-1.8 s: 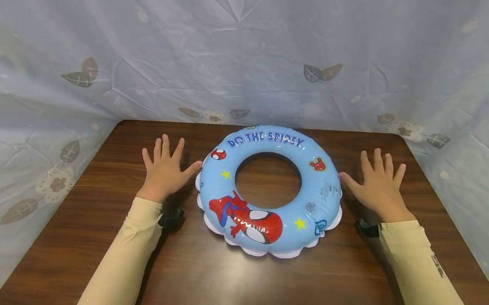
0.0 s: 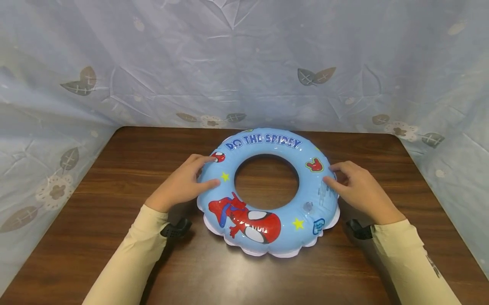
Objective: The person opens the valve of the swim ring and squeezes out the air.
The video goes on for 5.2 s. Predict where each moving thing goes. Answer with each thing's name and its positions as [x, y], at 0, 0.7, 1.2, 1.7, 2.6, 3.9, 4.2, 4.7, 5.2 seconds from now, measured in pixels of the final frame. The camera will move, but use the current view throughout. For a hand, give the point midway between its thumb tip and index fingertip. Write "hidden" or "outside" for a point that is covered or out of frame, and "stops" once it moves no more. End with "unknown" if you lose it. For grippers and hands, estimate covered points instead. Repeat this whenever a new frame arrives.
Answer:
blue Spider-Man swim ring: [268, 190] [270, 176] stops
left hand: [217, 171] [222, 160] [228, 161] [231, 162] [237, 169] [222, 156] stops
right hand: [325, 174] [320, 164] [312, 163] [313, 168] [304, 190] [310, 186] [314, 182] [317, 178] [306, 188]

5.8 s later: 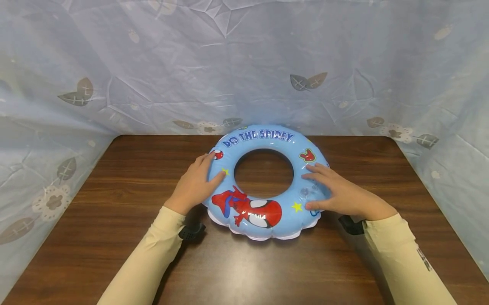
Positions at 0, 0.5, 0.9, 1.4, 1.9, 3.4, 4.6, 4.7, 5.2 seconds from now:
left hand: [219, 164] [219, 171] [217, 182] [236, 185] [242, 197] [257, 210] stops
right hand: [302, 191] [312, 180] [320, 172] [320, 181] [316, 177] unknown

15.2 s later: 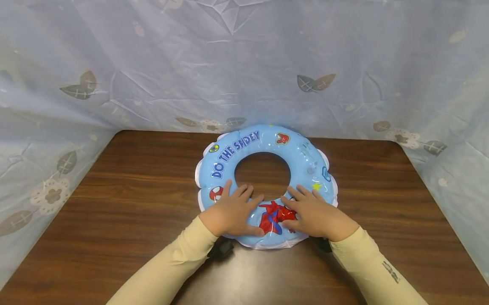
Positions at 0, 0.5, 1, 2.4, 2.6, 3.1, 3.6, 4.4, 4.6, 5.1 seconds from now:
left hand: [262, 213] [263, 214] [268, 215] [268, 224] [267, 224] [260, 212] [261, 213] [250, 198] [249, 200] [252, 204]

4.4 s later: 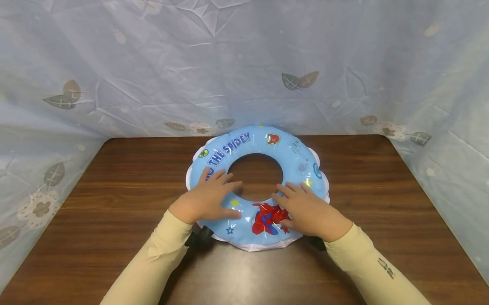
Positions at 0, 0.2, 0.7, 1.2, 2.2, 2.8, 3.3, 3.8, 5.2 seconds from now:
left hand: [241, 200] [240, 202] [244, 206] [246, 205] [240, 202] [244, 206] [245, 206] [252, 208] [257, 213]
right hand: [277, 211] [279, 211] [277, 213] [275, 212] [272, 215] [270, 222] [270, 221] [288, 208] [264, 224]

